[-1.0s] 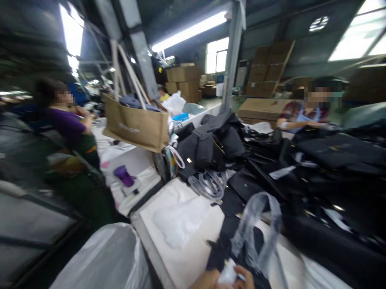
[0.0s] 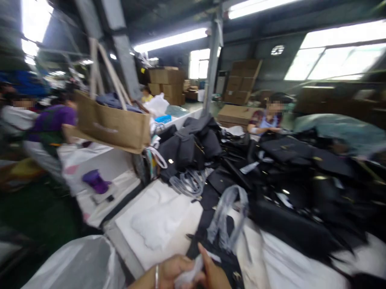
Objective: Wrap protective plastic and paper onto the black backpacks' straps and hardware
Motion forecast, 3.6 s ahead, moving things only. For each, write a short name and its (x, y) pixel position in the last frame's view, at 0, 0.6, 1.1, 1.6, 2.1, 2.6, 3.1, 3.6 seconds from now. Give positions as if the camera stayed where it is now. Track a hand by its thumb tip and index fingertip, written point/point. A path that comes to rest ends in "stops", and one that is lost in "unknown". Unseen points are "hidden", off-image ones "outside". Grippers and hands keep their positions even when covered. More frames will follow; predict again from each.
black backpack with plastic-wrapped straps: (214, 257) outside outside outside outside outside outside outside
white protective paper sheet: hidden hidden (296, 287) outside (216, 261) (236, 281) outside outside
folded white paper wrap: (190, 273) (204, 270) (199, 267) (203, 267) (208, 266) (215, 266) stops
left hand: (194, 258)/(198, 277) (209, 268)/(201, 276) (204, 262)/(193, 266) (237, 273)/(236, 248) (220, 257)/(220, 254) (240, 283)/(243, 272) outside outside
right hand: (202, 280)/(197, 253) outside/(241, 283) outside/(283, 282) outside/(278, 288) (248, 288)/outside (254, 281)/(250, 273) (268, 283)/(264, 277) (274, 287)/(271, 281)

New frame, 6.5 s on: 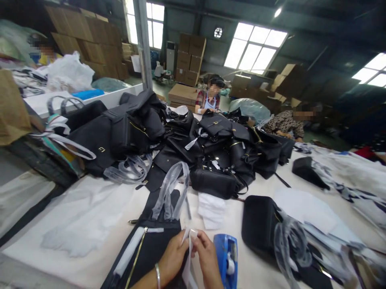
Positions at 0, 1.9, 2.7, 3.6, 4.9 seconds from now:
black backpack with plastic-wrapped straps: (151, 254) (139, 264) (153, 257) (156, 256) (150, 260)
white protective paper sheet: (189, 253) hidden (192, 252) (185, 264) (183, 262)
right hand: (194, 237)/(189, 238) (181, 234)/(179, 241) (199, 243)/(197, 246) outside outside

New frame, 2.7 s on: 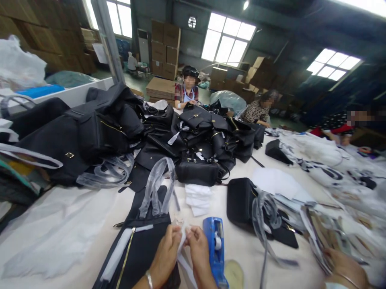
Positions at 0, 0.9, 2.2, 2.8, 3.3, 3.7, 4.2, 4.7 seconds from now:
white protective paper sheet: (182, 238) (175, 251) (173, 249) (173, 250) (173, 251) (172, 249) (175, 243) (169, 245)
left hand: (183, 238)/(184, 230) (184, 235)/(184, 242) (180, 232)/(182, 240) (180, 233)/(181, 239) (179, 233)/(181, 239) (180, 233)/(181, 241) (184, 235)/(186, 238) (176, 228)/(183, 228)
right hand: (187, 230)/(186, 233) (227, 272)/(225, 284) outside outside outside unknown

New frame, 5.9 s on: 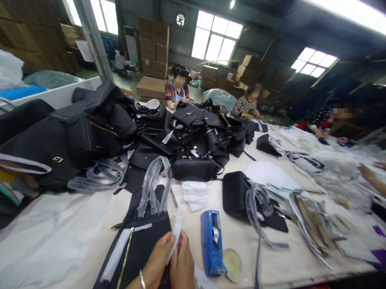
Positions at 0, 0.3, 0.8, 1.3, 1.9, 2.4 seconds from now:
black backpack with plastic-wrapped straps: (139, 250) (140, 246) (145, 239) (145, 242) (144, 244) (139, 256)
left hand: (176, 233)/(181, 235) (180, 235)/(180, 239) (183, 237)/(181, 244) stops
right hand: (176, 245)/(179, 231) (173, 259)/(178, 237) (226, 261)/(223, 268) (228, 271)/(228, 283) (226, 283)/outside (188, 245)/(182, 248)

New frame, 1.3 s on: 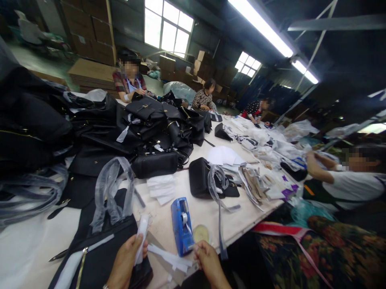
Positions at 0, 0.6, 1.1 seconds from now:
black backpack with plastic-wrapped straps: (100, 257) (99, 259) (92, 275)
right hand: (195, 245)/(197, 254) (194, 255)/(197, 263) (153, 239)/(147, 245)

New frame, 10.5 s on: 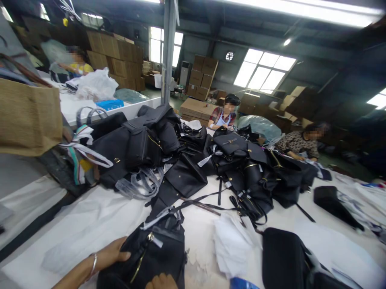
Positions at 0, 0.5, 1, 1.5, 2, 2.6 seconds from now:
black backpack with bare straps: (152, 258) (158, 270) (159, 267) (161, 262) (168, 285) (177, 270)
left hand: (134, 255)/(142, 248) (129, 282)/(137, 260) unknown
right hand: outside/(151, 288) (192, 249)/(190, 259) (194, 204)/(194, 206) (212, 194)/(211, 194) (214, 191)/(216, 184) (195, 233)/(190, 225)

